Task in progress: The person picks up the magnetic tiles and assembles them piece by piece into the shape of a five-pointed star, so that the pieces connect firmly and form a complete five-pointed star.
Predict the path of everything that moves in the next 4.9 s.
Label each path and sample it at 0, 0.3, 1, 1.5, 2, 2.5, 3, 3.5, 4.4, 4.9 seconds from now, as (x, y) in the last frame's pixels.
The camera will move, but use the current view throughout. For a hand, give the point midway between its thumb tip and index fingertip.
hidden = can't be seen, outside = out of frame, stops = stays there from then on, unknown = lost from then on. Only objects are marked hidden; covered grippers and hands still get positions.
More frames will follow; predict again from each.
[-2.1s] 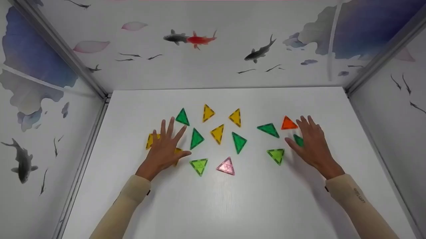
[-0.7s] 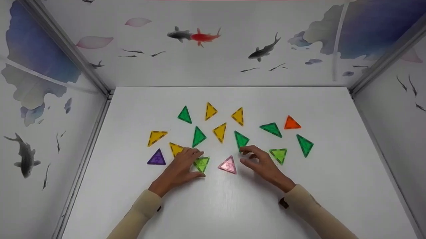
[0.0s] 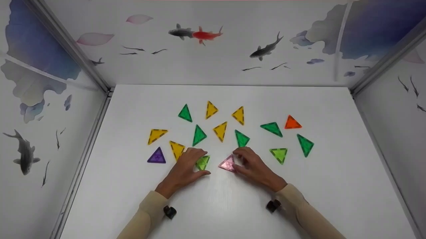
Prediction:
lime green triangular tile: (203, 162) (203, 163) (202, 162) (207, 162) (216, 161) stops
left hand: (212, 163) (209, 166) (206, 165) (211, 164) (219, 163) (221, 160) (205, 152) (187, 148) (166, 154) (167, 155)
right hand: (236, 161) (234, 164) (233, 164) (232, 167) (231, 164) (236, 161) (267, 154) (284, 155) stops

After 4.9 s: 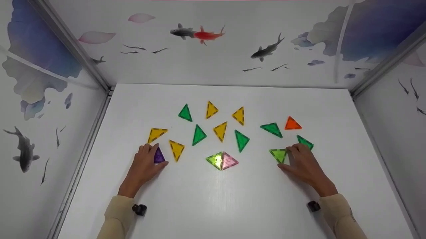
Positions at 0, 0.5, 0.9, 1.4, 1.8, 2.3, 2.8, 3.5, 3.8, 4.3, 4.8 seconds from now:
purple triangular tile: (159, 156) (163, 155) (182, 156) (209, 163) (222, 167) (228, 171) (236, 172) (232, 180) (224, 182) (217, 182) (216, 180)
lime green triangular tile: (278, 155) (278, 157) (269, 161) (249, 168) (241, 171) (241, 173) (247, 171) (243, 178) (234, 181) (228, 182) (226, 180)
left hand: (167, 155) (170, 153) (190, 154) (217, 162) (229, 168) (236, 173) (244, 171) (240, 178) (232, 180) (226, 182) (225, 178)
right hand: (285, 158) (284, 158) (275, 162) (254, 169) (247, 171) (244, 173) (249, 171) (244, 178) (235, 181) (229, 182) (229, 181)

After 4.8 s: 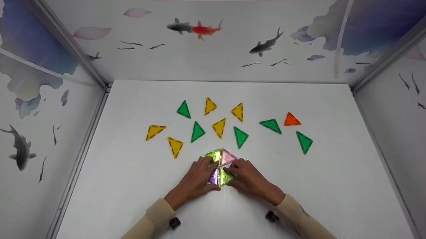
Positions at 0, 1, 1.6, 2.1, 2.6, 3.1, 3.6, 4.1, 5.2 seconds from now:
purple triangular tile: (214, 177) (219, 171) stops
lime green triangular tile: (225, 177) (230, 169) stops
orange triangular tile: (292, 120) (292, 120) (289, 120) (291, 120) (290, 120) (291, 121) (268, 136) (253, 147) (235, 159)
left hand: (224, 174) (227, 168) stops
right hand: (228, 177) (247, 151) (289, 126) (293, 123) (292, 123) (292, 125) (270, 139) (255, 151) (242, 162)

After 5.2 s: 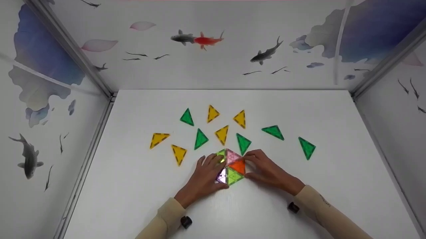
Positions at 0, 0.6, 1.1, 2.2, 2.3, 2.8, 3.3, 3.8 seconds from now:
left hand: (231, 173) (232, 172) (233, 170) (227, 140) (227, 139) (226, 136) (228, 139) (232, 138)
right hand: (246, 169) (246, 172) (250, 166) (248, 146) (248, 146) (250, 143) (251, 143) (250, 139)

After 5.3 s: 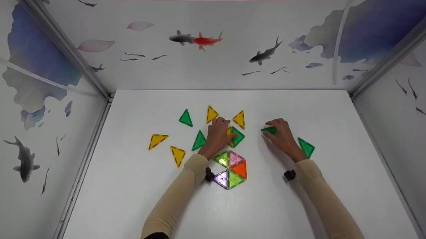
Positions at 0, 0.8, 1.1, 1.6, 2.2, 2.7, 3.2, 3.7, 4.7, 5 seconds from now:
yellow triangular tile: (240, 119) (241, 117) (240, 117) (237, 116) (248, 122) (254, 131) (257, 136) stops
dark green triangular tile: (270, 130) (269, 131) (267, 133) (262, 128) (258, 126) (263, 133) (266, 138) stops
left hand: (237, 128) (245, 122) (244, 121) (240, 115) (252, 124) (257, 130) (261, 135) (256, 133) (208, 140) (205, 142)
right hand: (267, 129) (275, 132) (274, 131) (268, 129) (264, 128) (269, 135) (273, 138) (278, 137) (305, 149) (308, 151)

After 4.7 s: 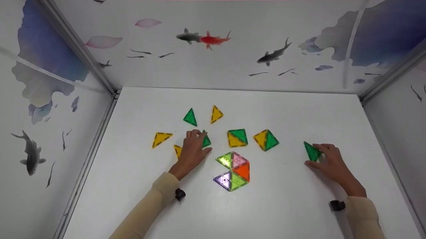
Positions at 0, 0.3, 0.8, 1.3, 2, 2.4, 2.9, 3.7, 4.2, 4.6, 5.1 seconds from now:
dark green triangular tile: (206, 141) (205, 140) (206, 140) (207, 139) (202, 141) (213, 145) (229, 155) (240, 155) (249, 157) (259, 161) (267, 165)
dark green triangular tile: (312, 152) (312, 152) (313, 152) (312, 152) (301, 153) (283, 153) (262, 157) (250, 157) (260, 158) (270, 162) (277, 165)
left hand: (212, 140) (209, 142) (211, 140) (214, 141) (207, 140) (215, 142) (231, 151) (243, 153) (253, 155) (262, 158) (272, 163)
right hand: (311, 154) (314, 156) (315, 156) (315, 155) (308, 154) (290, 153) (268, 156) (258, 157) (268, 159) (277, 162) (286, 164)

